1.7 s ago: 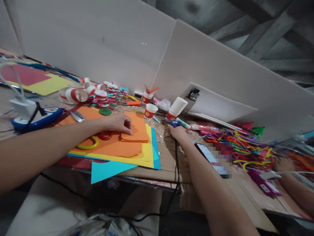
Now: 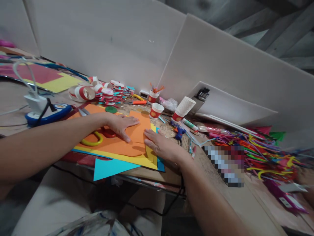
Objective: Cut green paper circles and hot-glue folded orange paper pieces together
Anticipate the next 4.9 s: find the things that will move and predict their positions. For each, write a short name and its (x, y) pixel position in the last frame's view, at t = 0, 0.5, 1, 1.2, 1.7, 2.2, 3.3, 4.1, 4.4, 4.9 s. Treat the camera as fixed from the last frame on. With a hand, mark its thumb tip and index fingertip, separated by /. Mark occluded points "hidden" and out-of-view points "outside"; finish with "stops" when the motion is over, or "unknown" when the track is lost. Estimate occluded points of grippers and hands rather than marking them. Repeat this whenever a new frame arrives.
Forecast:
left hand: (130, 141)/(140, 122) (133, 141)/(138, 121) (137, 126)/(140, 118) (136, 132)/(138, 121) (123, 142)/(138, 122) (136, 130)/(140, 126) (132, 139)/(138, 135) stops
right hand: (143, 141)/(143, 132) (136, 146)/(137, 132) (145, 137)/(146, 124) (139, 146)/(138, 132) (140, 147)/(140, 134) (142, 145)/(140, 134) (143, 142)/(143, 141) (143, 143)/(141, 138) stops

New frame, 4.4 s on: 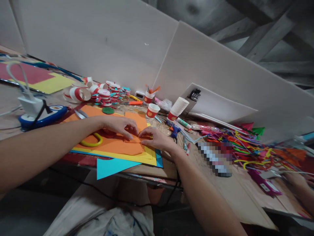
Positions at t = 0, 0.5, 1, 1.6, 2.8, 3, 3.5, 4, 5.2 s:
blue hot glue gun: (175, 130) (175, 130) (175, 130) (175, 130) (175, 130) (175, 130) (175, 130) (175, 130) (184, 120)
left hand: (131, 139)/(137, 135) (133, 138)/(137, 136) (133, 137)/(136, 137) (125, 143)/(135, 137) (126, 141)/(124, 139) (128, 139)/(125, 138) (132, 137)/(130, 136) (132, 132)/(129, 132) (135, 130)/(132, 131)
right hand: (142, 143)/(139, 138) (141, 143)/(139, 138) (141, 143)/(139, 138) (140, 142)/(139, 137) (140, 141)/(139, 138) (140, 138)/(140, 138) (141, 135)/(141, 136) (146, 132)/(145, 134) (179, 126)/(180, 123)

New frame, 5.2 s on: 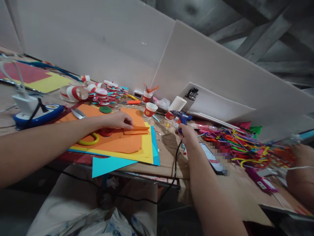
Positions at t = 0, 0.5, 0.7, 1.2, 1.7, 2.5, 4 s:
blue hot glue gun: (182, 119) (161, 123) (156, 126) (160, 127) (161, 127) (154, 127) (143, 128)
right hand: (176, 124)/(178, 121) (162, 132)/(159, 126) (156, 135)/(154, 126) (159, 134)/(158, 128) (161, 134)/(159, 128) (155, 135)/(153, 130) (145, 136)/(143, 133)

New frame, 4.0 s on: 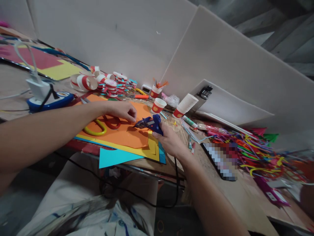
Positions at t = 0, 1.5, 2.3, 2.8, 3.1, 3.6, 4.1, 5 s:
blue hot glue gun: (152, 123) (171, 126) (156, 124) (152, 124) (149, 123) (160, 125) (158, 125) (152, 122)
right hand: (152, 132)/(150, 128) (171, 134)/(170, 130) (158, 134)/(157, 132) (154, 133)/(153, 132) (152, 133)/(151, 130) (162, 135)/(160, 132) (161, 134)/(159, 132) (154, 132)/(153, 129)

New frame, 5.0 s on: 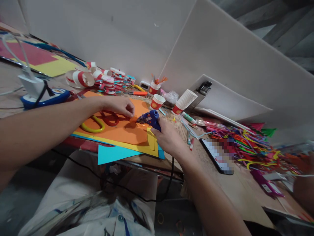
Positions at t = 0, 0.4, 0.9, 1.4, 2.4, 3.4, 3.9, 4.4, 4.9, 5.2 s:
blue hot glue gun: (151, 119) (156, 123) (170, 123) (165, 121) (149, 121) (150, 121) (188, 120) (177, 118) (178, 123) (178, 123)
left hand: (130, 118)/(129, 119) (131, 117)/(129, 119) (130, 117)/(129, 118) (130, 117)/(129, 119) (131, 119)/(129, 120) (131, 119)/(129, 120) (131, 120)/(129, 121) (137, 117)/(129, 120) (135, 123)/(130, 121) (135, 125)/(129, 120)
right hand: (153, 128)/(152, 126) (159, 132)/(158, 130) (170, 130)/(169, 128) (166, 129)/(166, 127) (151, 130)/(151, 128) (152, 131)/(152, 129) (183, 126)/(185, 127) (175, 120)/(177, 122) (154, 123)/(147, 120) (149, 132)/(145, 124)

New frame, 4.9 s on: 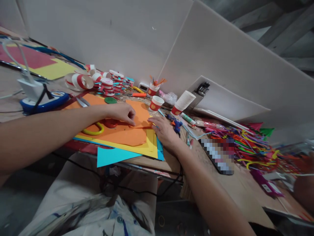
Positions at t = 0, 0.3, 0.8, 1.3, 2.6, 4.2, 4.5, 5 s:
left hand: (134, 125)/(128, 122) (134, 126)/(128, 122) (130, 128)/(127, 123) (131, 125)/(127, 121) (135, 132)/(142, 116) (136, 128)/(135, 127) stops
right hand: (152, 124)/(146, 121) (148, 133)/(144, 126) (149, 135)/(145, 127) (154, 130)/(148, 123) (154, 139)/(145, 130) (158, 124)/(155, 121) (175, 122)/(176, 123) (175, 125)/(176, 127)

